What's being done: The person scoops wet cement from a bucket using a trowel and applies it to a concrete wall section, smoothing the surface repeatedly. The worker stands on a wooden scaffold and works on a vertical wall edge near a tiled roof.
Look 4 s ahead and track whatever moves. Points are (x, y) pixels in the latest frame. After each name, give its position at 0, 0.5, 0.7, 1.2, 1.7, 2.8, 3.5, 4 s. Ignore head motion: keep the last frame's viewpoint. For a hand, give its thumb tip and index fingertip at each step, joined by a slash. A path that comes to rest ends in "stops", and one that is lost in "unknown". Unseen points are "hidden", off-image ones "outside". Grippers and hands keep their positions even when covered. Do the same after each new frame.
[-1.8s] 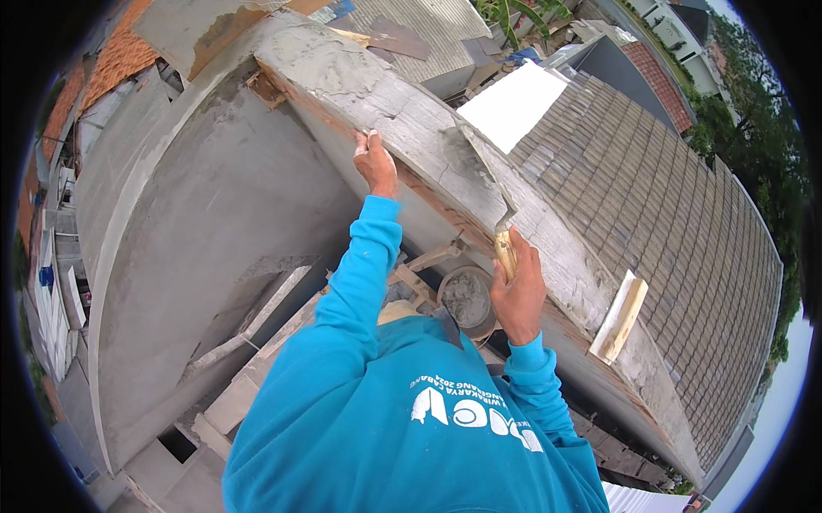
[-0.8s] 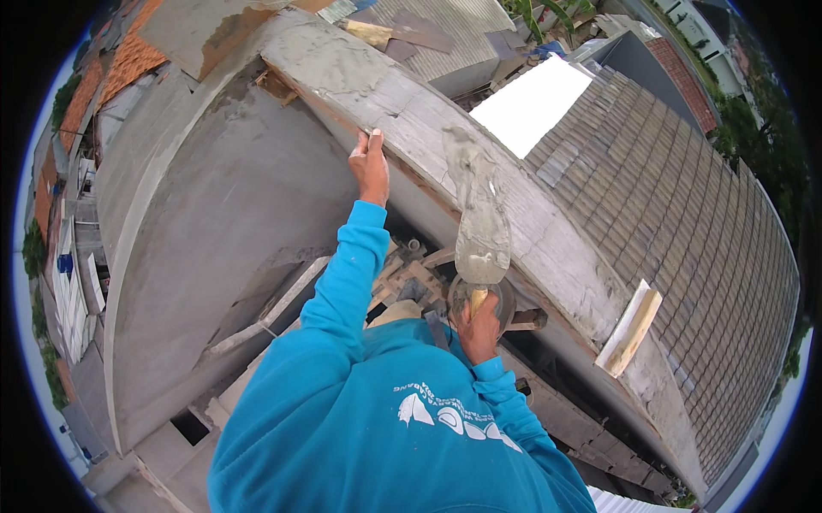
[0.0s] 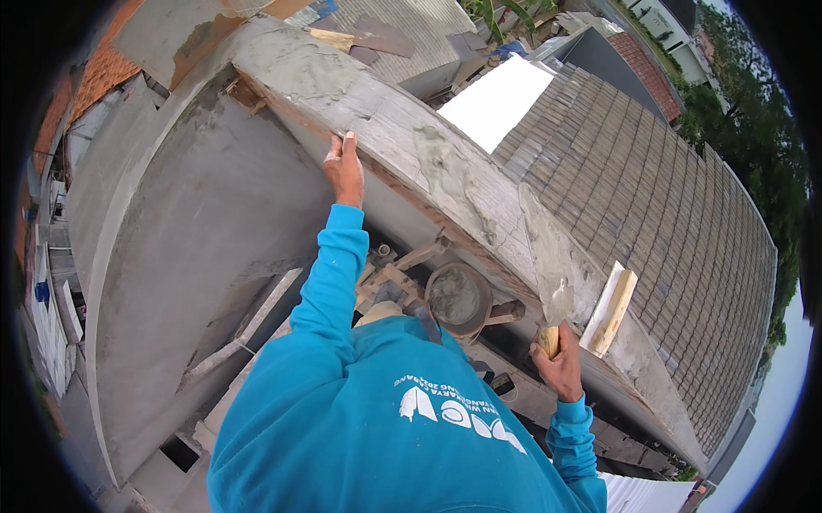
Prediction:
steel trowel with wooden handle: (554, 280) (553, 214) (529, 180) (430, 95) (479, 160) (415, 126) (425, 128) (427, 132)
left hand: (350, 134)/(336, 138) (355, 135)/(337, 136) (357, 133)/(340, 135) (360, 135)/(342, 137) (358, 136)/(342, 140) (340, 138)/(350, 134) (199, 111)/(178, 104) (187, 118)/(180, 115)
right hand: (537, 346)/(548, 328) (583, 246)/(595, 227) (568, 188)/(579, 174) (480, 91)/(481, 78) (522, 181)/(537, 180) (448, 158)/(452, 138) (458, 154)/(462, 136) (456, 158)/(463, 142)

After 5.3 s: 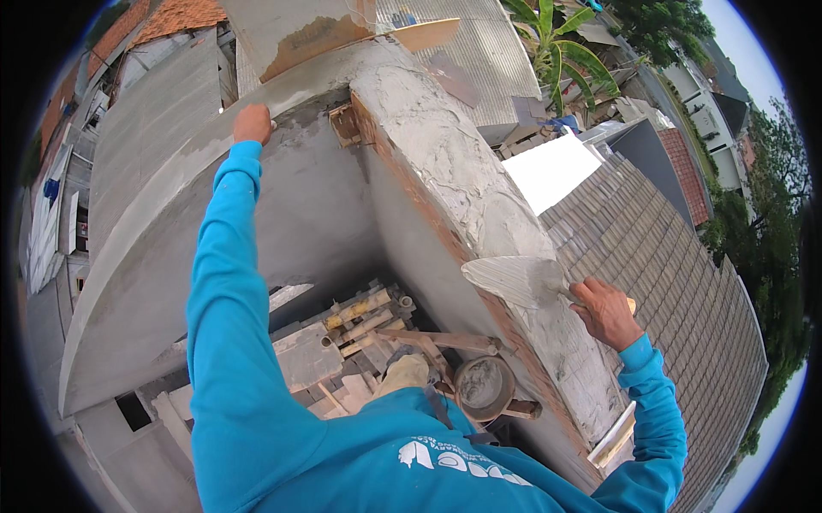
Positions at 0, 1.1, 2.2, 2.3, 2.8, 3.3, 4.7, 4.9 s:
steel trowel with wooden handle: (539, 285) (470, 101) (434, 56) (444, 58) (426, 70) (470, 176) (479, 415) (471, 415)
left hand: (270, 126)/(262, 120) (270, 127)/(259, 122) (275, 128)/(263, 124) (274, 129)/(262, 124) (268, 129)/(261, 125) (268, 128)/(257, 123) (241, 114)/(227, 104) (237, 114)/(225, 102)
right hand: (575, 308)/(579, 293) (503, 112)/(496, 99) (467, 65)/(462, 53) (478, 69)/(474, 57) (458, 82)/(459, 72) (518, 187)/(509, 170) (466, 416)/(467, 415) (453, 413)/(457, 411)

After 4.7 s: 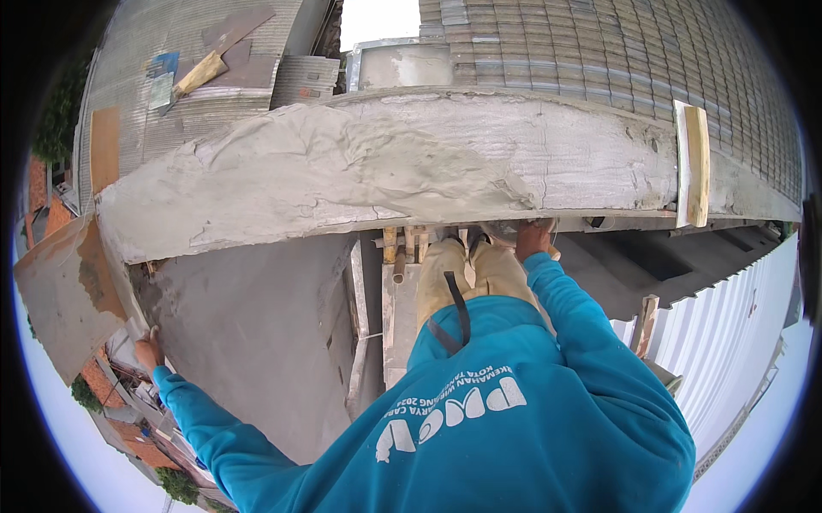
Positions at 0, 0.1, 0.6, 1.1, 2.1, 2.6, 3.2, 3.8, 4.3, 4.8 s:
steel trowel with wooden handle: (541, 223) (533, 232) (532, 234) (532, 230) (612, 197) (562, 222) (625, 284) (484, 236) (605, 242) (433, 223)
right hand: (530, 237)/(531, 234) (517, 247)/(519, 241) (524, 246)/(530, 236) (543, 253)/(547, 242) (618, 264)/(635, 238) (563, 267)/(577, 256) (613, 324)/(630, 309) (504, 278)/(492, 278) (605, 285)/(597, 277) (451, 280)/(471, 261)

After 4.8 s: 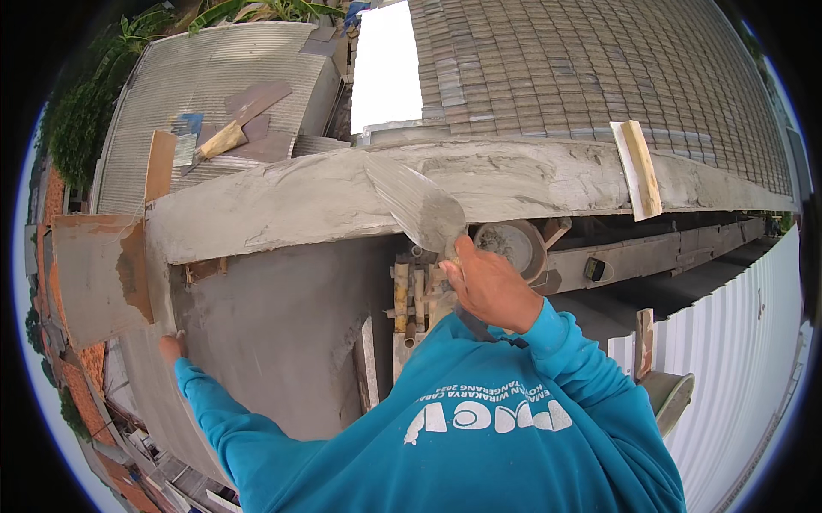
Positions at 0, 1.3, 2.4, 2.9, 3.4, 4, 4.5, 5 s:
steel trowel with wooden handle: (437, 228) (625, 281) (694, 158) (731, 182) (730, 240) (556, 259) (535, 259) (520, 271)
white plastering float with wooden handle: (637, 169) (637, 169) (667, 165) (707, 183) (715, 189) stops
left hand: (182, 330)/(174, 337) (384, 249)/(371, 225) (366, 247)/(356, 222) (373, 248)/(361, 223) (385, 245)/(371, 223) (387, 233)/(375, 221) stops
right hand: (452, 267)/(465, 258) (637, 311)/(631, 310) (677, 195)/(688, 186) (715, 202)/(725, 199) (699, 237)/(707, 243) (555, 273)/(554, 260) (539, 269)/(535, 262) (520, 275)/(523, 267)

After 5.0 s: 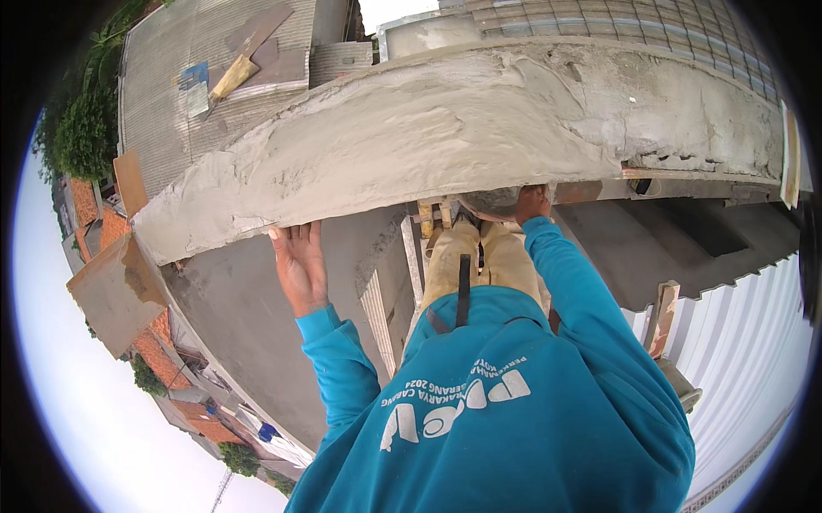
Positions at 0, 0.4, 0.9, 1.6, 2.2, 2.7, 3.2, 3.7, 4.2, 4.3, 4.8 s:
steel trowel with wooden handle: (524, 195) (544, 201) (516, 201) (516, 209) (527, 197) (531, 201) (528, 208) (526, 207) (531, 214) (535, 218) (699, 196)
right hand: (524, 200)/(529, 189) (536, 225)/(541, 210) (510, 219)/(515, 205) (538, 226)/(538, 209) (551, 230)/(553, 218) (553, 233)/(555, 216) (549, 240)/(554, 223) (546, 244)/(552, 227) (553, 253)/(557, 237) (561, 260)/(565, 246) (717, 273)/(728, 264)

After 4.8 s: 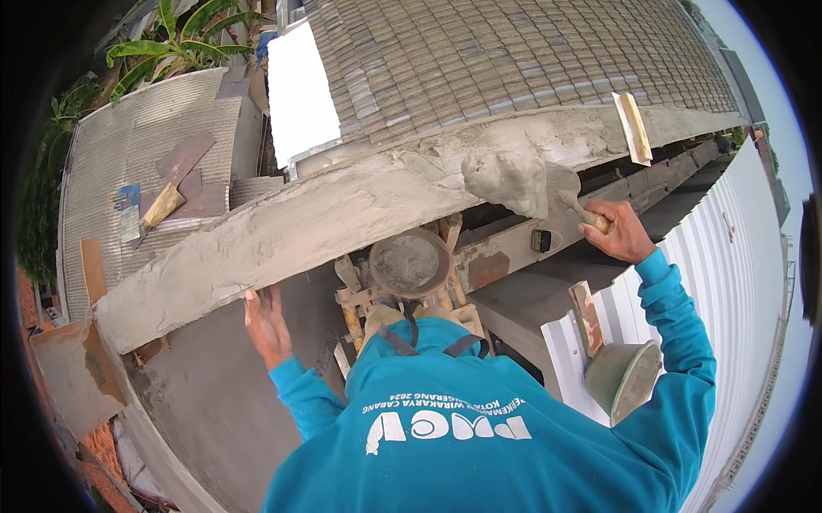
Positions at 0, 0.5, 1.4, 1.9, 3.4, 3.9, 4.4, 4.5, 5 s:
steel trowel with wooden handle: (546, 194) (514, 191) (561, 236) (547, 186) (493, 209) (533, 185) (597, 161) (598, 160) (619, 199)
right hand: (585, 232)/(593, 222) (520, 234)/(530, 214) (553, 288)/(567, 269) (561, 207)/(562, 219) (518, 214)/(515, 238) (552, 214)/(563, 217) (613, 181)/(611, 182) (616, 178)/(609, 183) (636, 213)/(630, 224)

